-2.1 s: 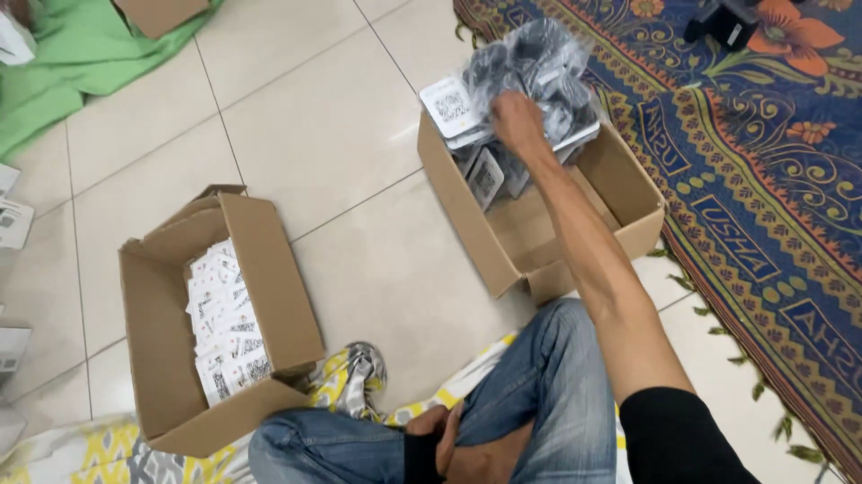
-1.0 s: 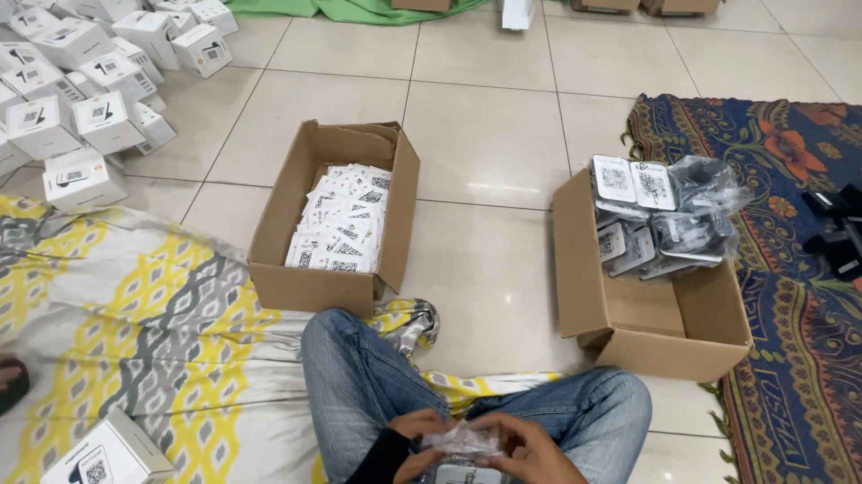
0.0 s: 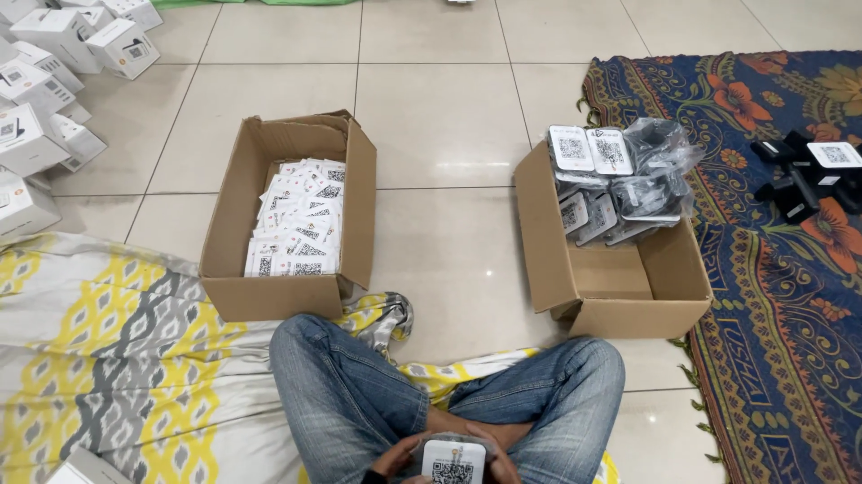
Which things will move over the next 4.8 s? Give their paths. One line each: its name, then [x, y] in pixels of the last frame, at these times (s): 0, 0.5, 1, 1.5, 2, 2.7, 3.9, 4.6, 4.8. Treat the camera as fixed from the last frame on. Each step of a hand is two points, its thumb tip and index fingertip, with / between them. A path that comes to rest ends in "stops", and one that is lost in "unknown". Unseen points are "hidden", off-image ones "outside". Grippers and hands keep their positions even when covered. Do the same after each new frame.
QR-code speaker in plastic bag: [454, 463] [416, 466] outside outside stops
small white product box: [77, 472] [77, 472] [77, 472] outside [358, 343] [436, 284] [439, 305] stops
left hand: [423, 473]/[427, 432] [386, 450]/[382, 421] outside outside [341, 323]/[326, 301] [441, 274]/[406, 227] [429, 337]/[441, 304] [433, 330]/[445, 303] [434, 331]/[443, 304]
right hand: [491, 456]/[470, 430] [423, 431]/[414, 447] [411, 460]/[425, 482] [351, 434]/[360, 443] [406, 339]/[421, 292] [520, 302]/[507, 299] [459, 334]/[469, 287] [452, 334]/[465, 293] [455, 332]/[465, 296]

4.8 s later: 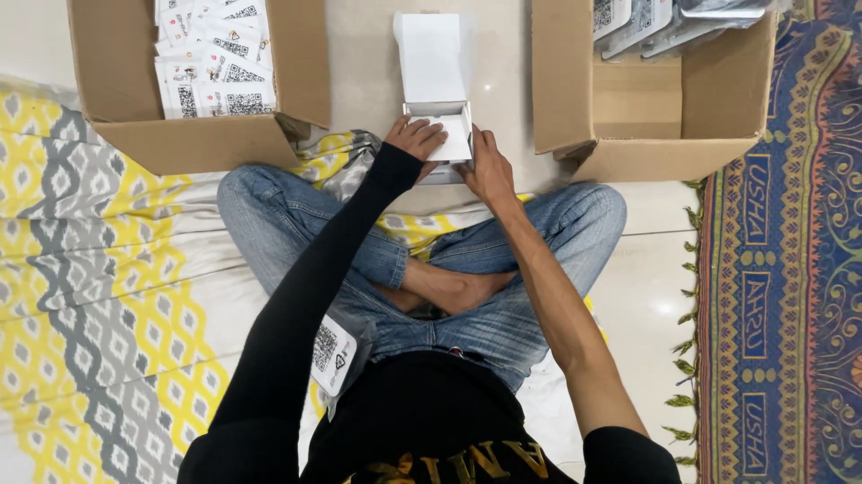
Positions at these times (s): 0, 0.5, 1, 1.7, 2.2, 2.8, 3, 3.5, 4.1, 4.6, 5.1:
QR-code speaker in plastic bag: [333, 352] [333, 352] [333, 352] [333, 352] [333, 352] [335, 343] [384, 265] [440, 145] [462, 132] stops
white QR-code card: [241, 100] [241, 100] [241, 100] [241, 100] [241, 100] [241, 100] [241, 100] [241, 100] [241, 100] [228, 64] [411, 131]
left hand: [432, 166]/[443, 132] [447, 187]/[443, 146] [436, 178]/[436, 116] [433, 161]/[447, 123] [424, 157]/[438, 93] [340, 379]/[307, 336] [389, 326]/[334, 249] [430, 183]/[423, 124] [365, 112]/[358, 66] [243, 76]/[228, 63] [382, 134]/[385, 137]
right hand: [457, 169]/[471, 123] [472, 177]/[472, 150] [461, 182]/[455, 98] [456, 166]/[449, 94] [450, 166]/[447, 92] [362, 366]/[343, 311] [414, 298]/[410, 235] [454, 164]/[462, 121] [375, 96]/[366, 72] [256, 73]/[240, 55] [436, 133]/[437, 133]

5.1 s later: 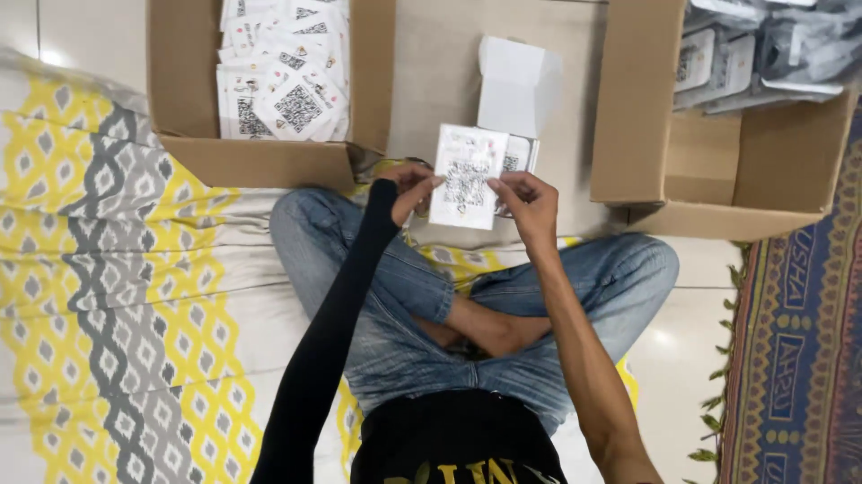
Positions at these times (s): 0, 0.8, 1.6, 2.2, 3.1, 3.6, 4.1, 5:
small white product box: [512, 161] [496, 175] [506, 194] [491, 195] [492, 193] [489, 194] [508, 42] hidden
white QR-code card: [466, 177] [494, 179] hidden hidden hidden hidden hidden hidden
left hand: [434, 177]/[434, 178] [484, 142]/[468, 98] [480, 220]/[494, 160] [454, 231]/[447, 194] [463, 233]/[453, 202] [455, 231]/[447, 207] [491, 168]/[484, 145] [80, 339]/[14, 353]
right hand: [493, 183]/[492, 181] [523, 147]/[556, 103] [512, 227]/[537, 161] [514, 242]/[523, 202] [504, 240]/[517, 213] [500, 239]/[503, 242] [546, 105]/[536, 108] [249, 363]/[241, 357]

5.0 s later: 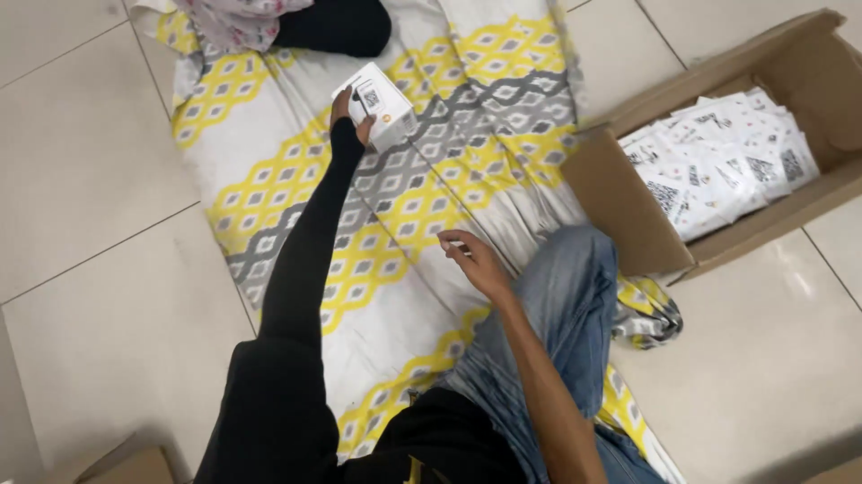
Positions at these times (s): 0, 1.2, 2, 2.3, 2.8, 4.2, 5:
small white product box: [373, 106] [720, 419] [759, 434] [751, 420] [732, 400] [719, 388] [718, 388]
left hand: [372, 118]/[351, 84] [622, 434]/[699, 436] [787, 424]/[786, 405] [774, 421]/[788, 419] [685, 392]/[704, 387] [689, 387]/[732, 399] [691, 383]/[729, 394]
right hand: [447, 245]/[440, 236] [710, 440]/[717, 427] [711, 426]/[759, 436] [701, 424]/[752, 430] [708, 441]/[758, 439] [697, 414]/[725, 419] [716, 419]/[754, 427]

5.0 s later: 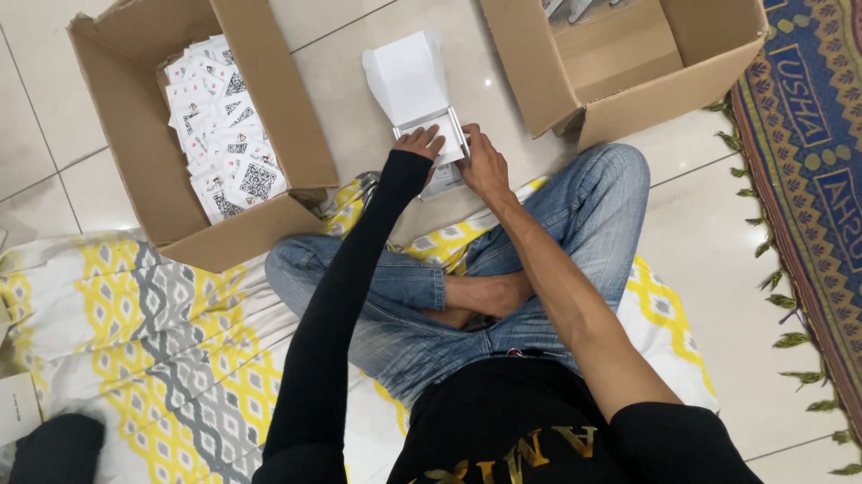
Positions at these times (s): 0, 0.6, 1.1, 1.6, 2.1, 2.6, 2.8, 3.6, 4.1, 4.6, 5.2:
small white product box: [432, 149] [432, 139] [434, 150] [438, 181] [439, 193] [439, 193] [439, 193] [439, 193] [403, 161] [333, 167] [333, 167]
QR-code speaker in plastic bag: hidden hidden hidden hidden outside [514, 293] [497, 329] [420, 176] [393, 156] [349, 166] [349, 166]
white QR-code card: [256, 179] [256, 179] [256, 179] [256, 179] [256, 179] [256, 179] [256, 179] [256, 179] [256, 179] [248, 160] [290, 163]
left hand: [431, 168]/[441, 138] [440, 167]/[440, 136] [431, 163]/[425, 130] [444, 189]/[435, 148] outside [488, 246]/[485, 242] [463, 296]/[465, 279] [422, 227]/[399, 178] [419, 214]/[405, 178] [240, 158]/[214, 142] [258, 189]/[262, 182]
right hand: [458, 161]/[464, 130] [464, 151]/[471, 134] [456, 160]/[428, 104] [464, 172]/[445, 121] outside [505, 255]/[498, 248] [493, 285]/[486, 280] [449, 173]/[465, 193] [424, 170]/[416, 149] [213, 146]/[202, 139] [292, 147]/[295, 137]

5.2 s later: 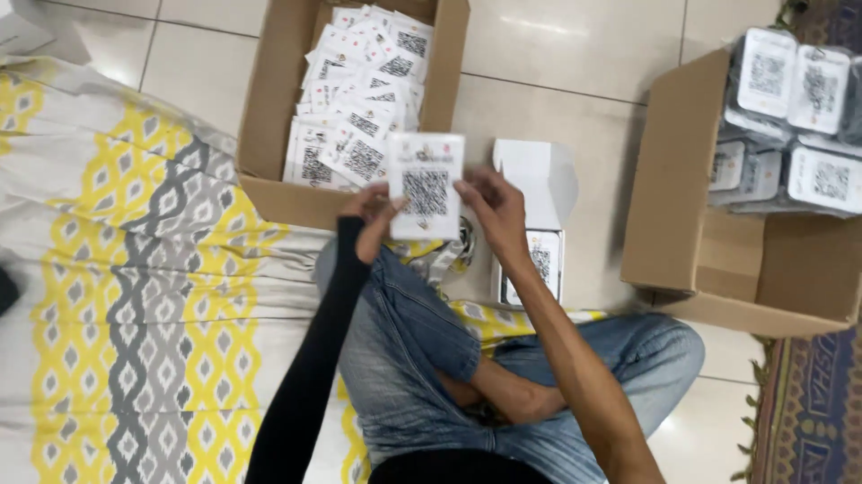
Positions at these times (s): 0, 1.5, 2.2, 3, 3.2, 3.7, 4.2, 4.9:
small white product box: [529, 266] [562, 281] [541, 250] outside hidden hidden hidden hidden
small white product box: hidden [89, 362] [89, 362] [89, 362] [89, 362] [89, 362] [243, 312] [485, 292]
left hand: [398, 204]/[399, 195] [529, 300]/[522, 232] [497, 284]/[490, 242] [512, 211]/[514, 170] [499, 254]/[500, 226] [192, 315]/[167, 298] [160, 331]/[187, 330] [448, 364]/[430, 314]
right hand: [460, 189]/[461, 177] [549, 301]/[580, 241] [543, 296]/[558, 260] [526, 213]/[534, 172] [510, 251]/[509, 222] [283, 334]/[267, 325] [286, 330]/[287, 309] [513, 323]/[528, 287]

